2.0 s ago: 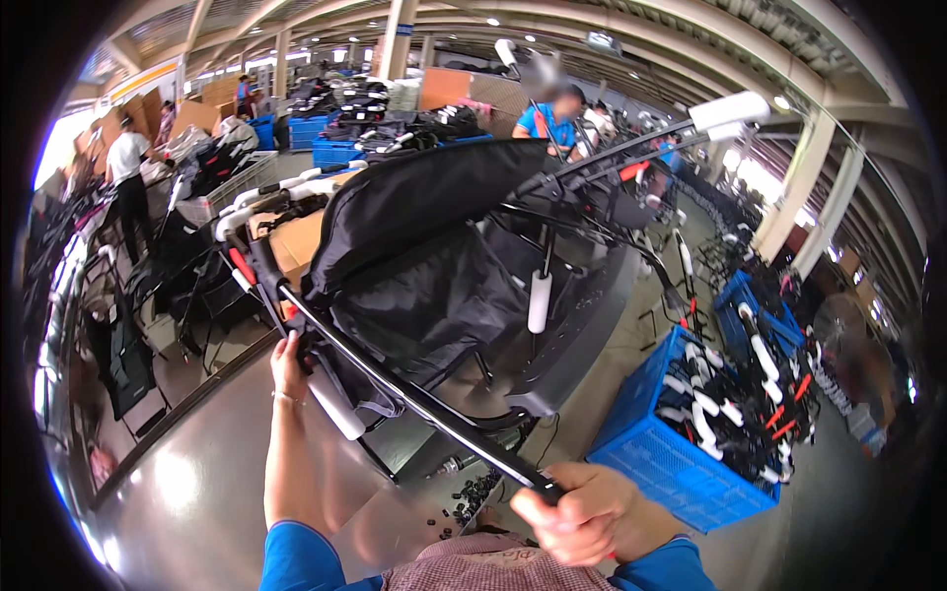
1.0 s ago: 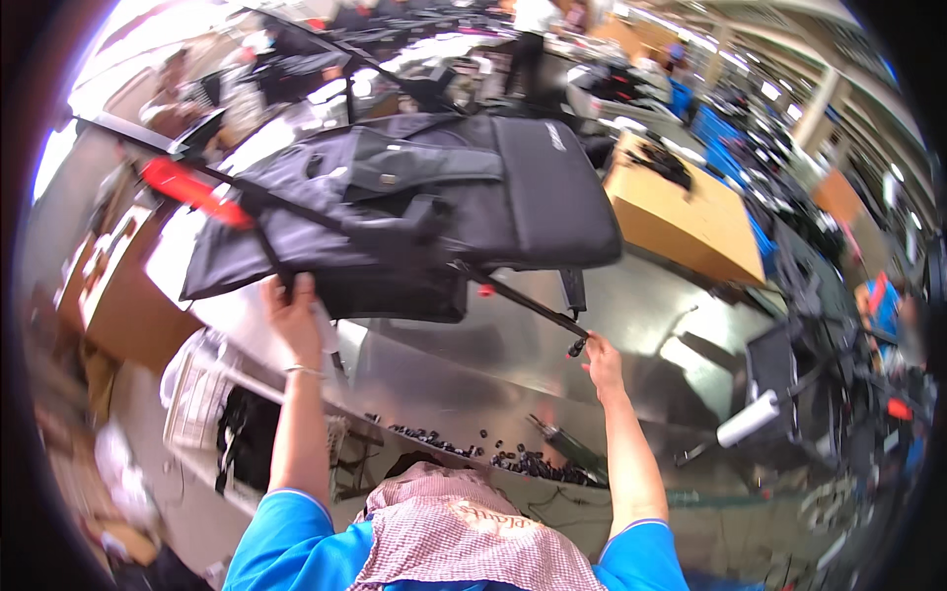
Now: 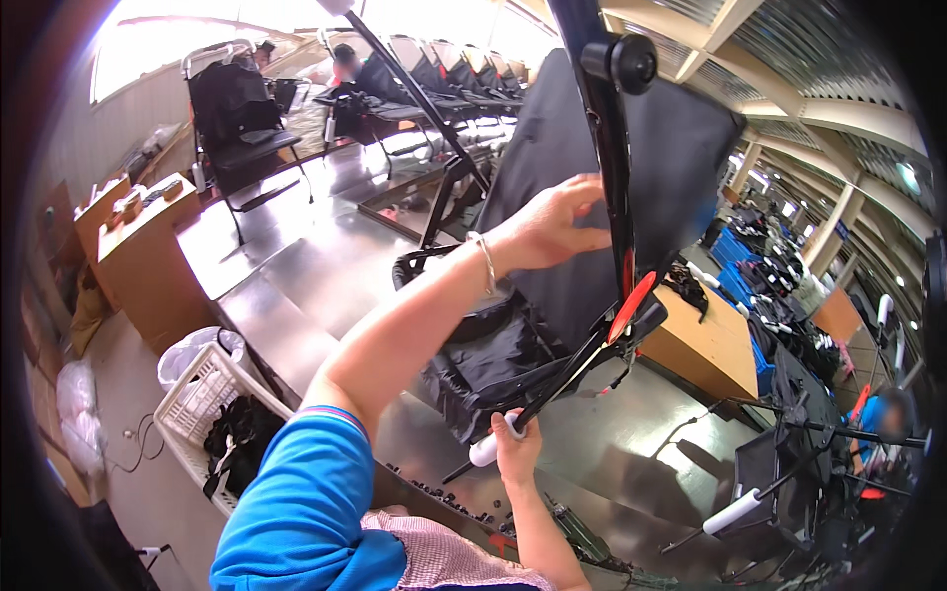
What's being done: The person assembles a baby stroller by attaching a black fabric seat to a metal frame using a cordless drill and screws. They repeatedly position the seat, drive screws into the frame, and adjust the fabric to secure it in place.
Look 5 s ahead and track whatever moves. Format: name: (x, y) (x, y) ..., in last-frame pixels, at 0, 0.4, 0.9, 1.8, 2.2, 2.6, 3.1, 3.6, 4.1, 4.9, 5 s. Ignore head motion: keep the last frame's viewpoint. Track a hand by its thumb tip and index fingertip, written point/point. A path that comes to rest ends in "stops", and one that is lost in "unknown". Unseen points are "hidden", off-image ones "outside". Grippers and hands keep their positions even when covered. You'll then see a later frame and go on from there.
black stroller with fabric seat: (555, 281) (561, 326) (554, 330) stops
black strap with buckle: hidden hidden hidden (261, 430) (237, 390) (218, 346) (324, 408) (432, 517) (438, 478) (457, 505) (458, 510)
left hand: (598, 246)/(611, 209) (483, 384)/(451, 379) (432, 431)/(423, 426) (249, 427)/(255, 423) (225, 374)/(230, 369) (175, 198)/(194, 175) (183, 172)/(189, 172) (396, 422)/(415, 407) (463, 484)/(453, 458) (452, 495)/(454, 492) (455, 497)/(455, 493)
right hand: (496, 421)/(511, 416) (577, 446)/(582, 442) (634, 447)/(639, 446) (447, 492)/(456, 496) (405, 484)/(415, 484) (325, 434)/(338, 374) (395, 450)/(318, 486) (480, 445)/(428, 459) (501, 446)/(466, 442) (468, 488)/(464, 497) (469, 494)/(471, 501)

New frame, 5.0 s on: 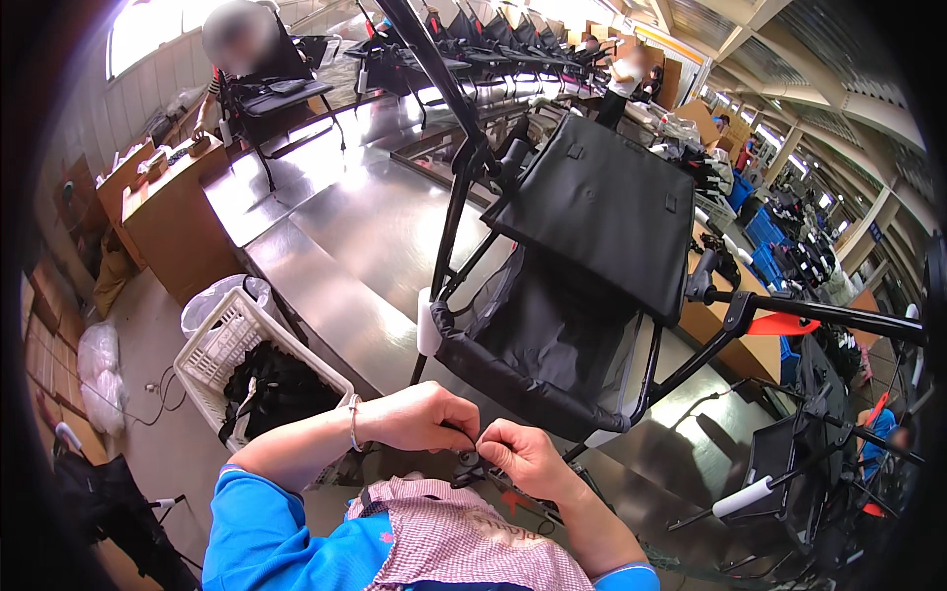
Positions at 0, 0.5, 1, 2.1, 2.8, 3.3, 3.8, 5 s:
black stroller with fabric seat: (577, 269) (577, 269) (577, 269) (615, 262) (607, 232) (612, 233) (602, 270) (579, 266)
black strap with buckle: (471, 461) (492, 337) (552, 346) hidden (641, 376) (619, 273) (575, 146) hidden
left hand: (468, 447)/(469, 443) (334, 314)/(334, 317) (542, 298)/(536, 291) (600, 114)/(587, 108) (529, 101)/(533, 89) (541, 113)/(544, 101) (556, 222)/(554, 214) (503, 393)/(492, 366)
right hand: (483, 444)/(484, 452) (688, 340)/(683, 345) (556, 321)/(558, 297) (653, 275)/(656, 279) (545, 118)/(541, 118) (586, 150)/(596, 151) (716, 243)/(735, 260) (664, 377)/(679, 363)

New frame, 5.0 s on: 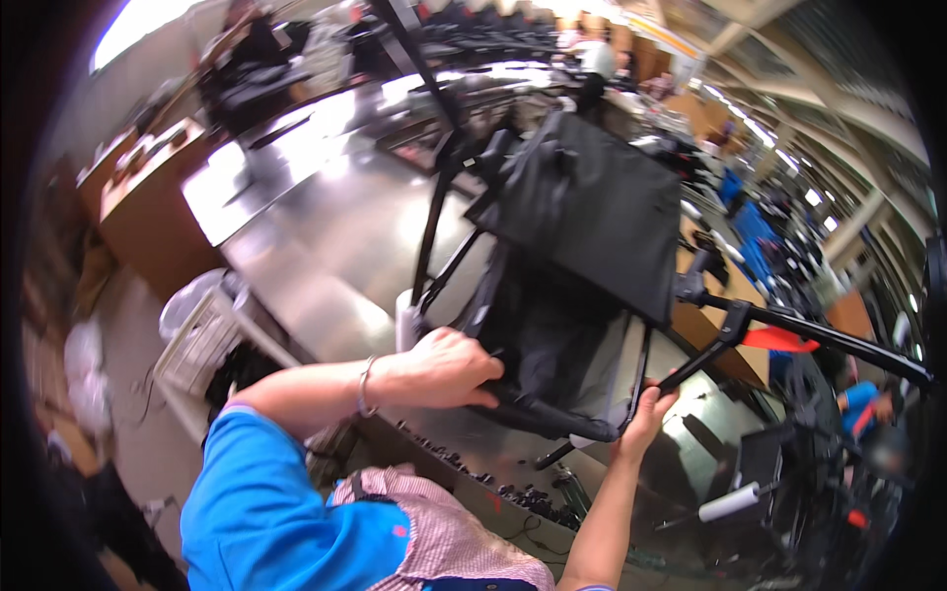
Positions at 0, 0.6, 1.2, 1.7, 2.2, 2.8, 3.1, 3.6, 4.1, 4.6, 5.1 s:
black stroller with fabric seat: (570, 273) (363, 173) (434, 182) stops
black stroller with fabric seat: (784, 473) (784, 473) (784, 473) (797, 486) (754, 434) (534, 271) (481, 238) (526, 253) stops
black stroller with fabric seat: hidden hidden (825, 500) (825, 500) (825, 500) (825, 500) (825, 500) (825, 500) (825, 500) (825, 495) (795, 492)
left hand: (489, 409)/(477, 380) (266, 238)/(277, 211) (444, 266)/(448, 257) (776, 478)/(768, 476) (747, 398)/(738, 393) (462, 195)/(458, 206) (312, 176)/(304, 166) (471, 382)/(482, 379) (562, 446)/(568, 447) (595, 483)/(598, 484) (681, 509)/(692, 494)
right hand: (654, 389)/(669, 373) (355, 269)/(378, 242) (588, 489)/(589, 489) (655, 582)/(660, 584) (759, 525)/(759, 513) (623, 362)/(625, 352) (520, 314)/(536, 298) (587, 475)/(592, 472) (743, 548)/(747, 556) (785, 515)/(778, 522) (741, 463)/(739, 467)

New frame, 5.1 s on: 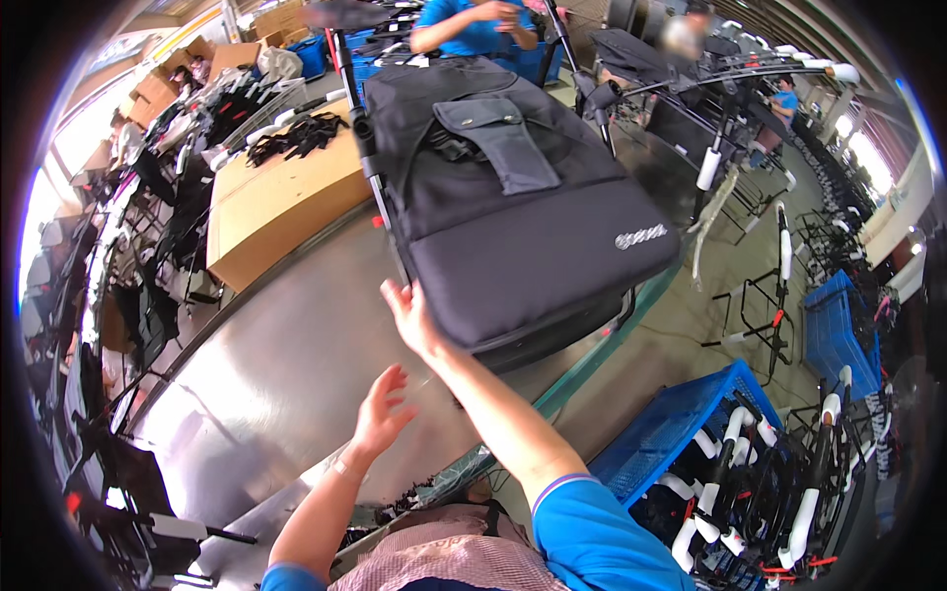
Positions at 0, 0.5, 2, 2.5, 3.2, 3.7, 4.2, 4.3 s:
black stroller with fabric seat: (511, 199) (325, 266) (189, 424) (173, 348) stops
green electric screwdriver: (346, 513) (346, 513) (346, 513) (339, 506) (354, 523) (350, 536) (330, 557) (305, 553)
small black capped screw: hidden hidden hidden hidden (322, 550) (308, 544) (248, 517) (245, 519)
left hand: (408, 408)/(400, 380) (298, 412)/(305, 422) unknown
right hand: (389, 292)/(405, 288) (545, 351)/(547, 335) (203, 505)/(179, 490) (349, 518)/(348, 495) (343, 521)/(356, 527) (348, 546)/(354, 537) (311, 570)/(315, 543) (303, 568)/(307, 548)

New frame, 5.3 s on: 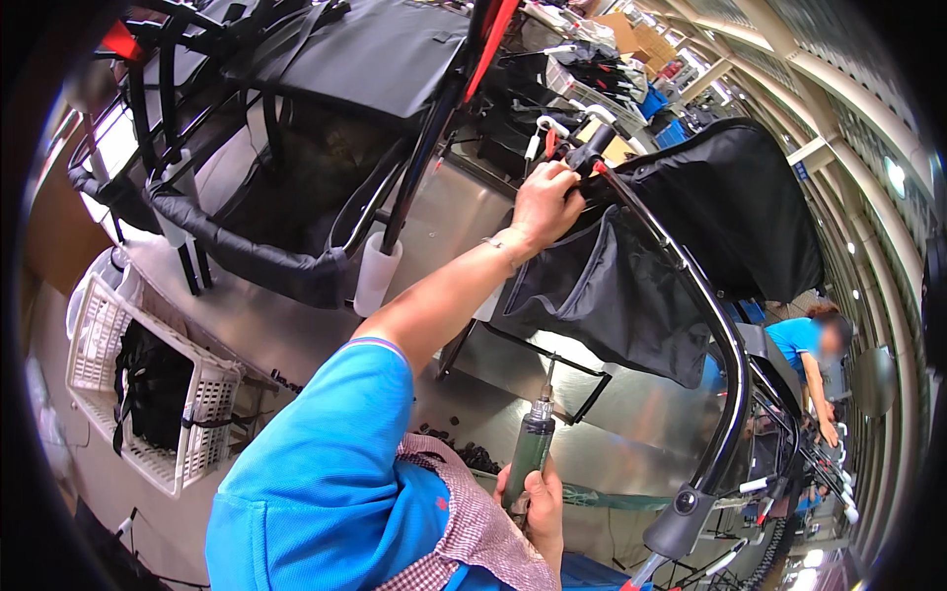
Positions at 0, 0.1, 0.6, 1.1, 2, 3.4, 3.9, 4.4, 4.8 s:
green electric screwdriver: (530, 451) (524, 452) (516, 442) (518, 437) (546, 342) (579, 309) stops
small black capped screw: (555, 355) (548, 356) (536, 344) (534, 338) (568, 231) (606, 216) (601, 218) (605, 213) (608, 214)
left hand: (575, 194)/(574, 184) (572, 204)/(574, 195) (587, 212)/(583, 196) (572, 195)/(576, 185) (586, 213)/(585, 190) (590, 231)/(597, 208) (586, 232)/(594, 209) (594, 223)/(596, 215) (596, 223)/(597, 218)
right hand: (535, 471)/(519, 459) (530, 470)/(516, 458) (521, 461)/(508, 449) (524, 452)/(509, 444) (568, 361)/(531, 341) (572, 325)/(565, 318) (565, 322)/(561, 312) (568, 320)/(560, 307) (582, 319)/(555, 298)

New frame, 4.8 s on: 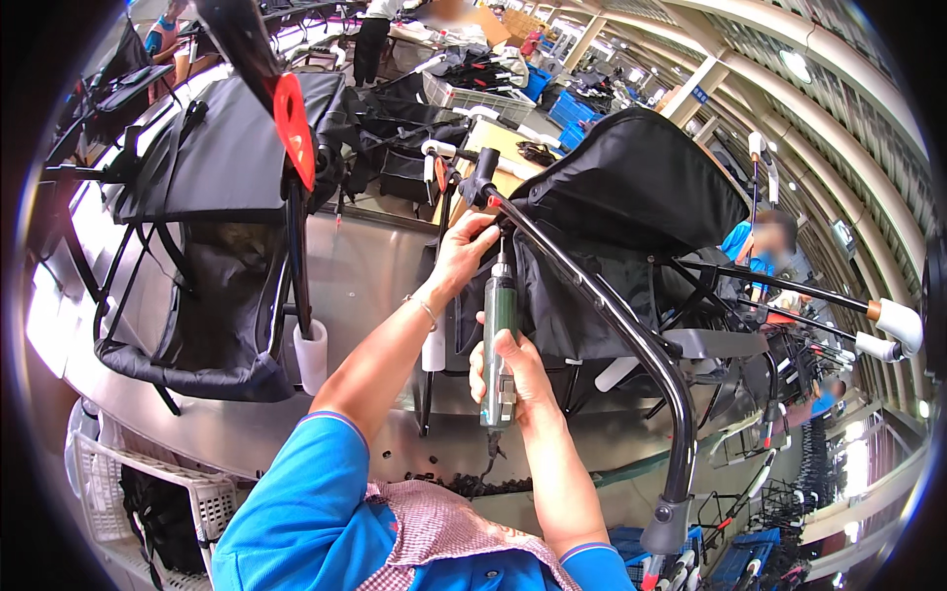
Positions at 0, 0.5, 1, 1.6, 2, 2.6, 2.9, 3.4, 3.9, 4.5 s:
black stroller with fabric seat: (215, 229) (205, 249) (110, 311) (122, 247) stops
green electric screwdriver: (499, 337) (503, 348) (427, 424) (393, 466) (389, 481) (423, 485) (446, 477) (469, 457) (482, 454) (473, 452)
small black capped screw: hidden hidden hidden (299, 476) (324, 408) (369, 404) (392, 391) (440, 373) (458, 371) (446, 368)
left hand: (497, 232)/(497, 226) (419, 219)/(395, 168) (218, 220)/(208, 178) (290, 480)/(290, 478) (316, 404)/(320, 409) (364, 395)/(366, 398) (389, 385)/(392, 386) (430, 322)/(430, 321) (463, 232)/(474, 223) (477, 256)/(472, 242)
right hand: (504, 335)/(479, 320) (528, 338)/(488, 328) (445, 418)/(412, 395) (396, 491)/(389, 466) (389, 534)/(385, 469) (438, 532)/(413, 480) (470, 518)/(433, 473) (454, 500)/(463, 445) (465, 494)/(475, 448) (455, 488)/(467, 440)

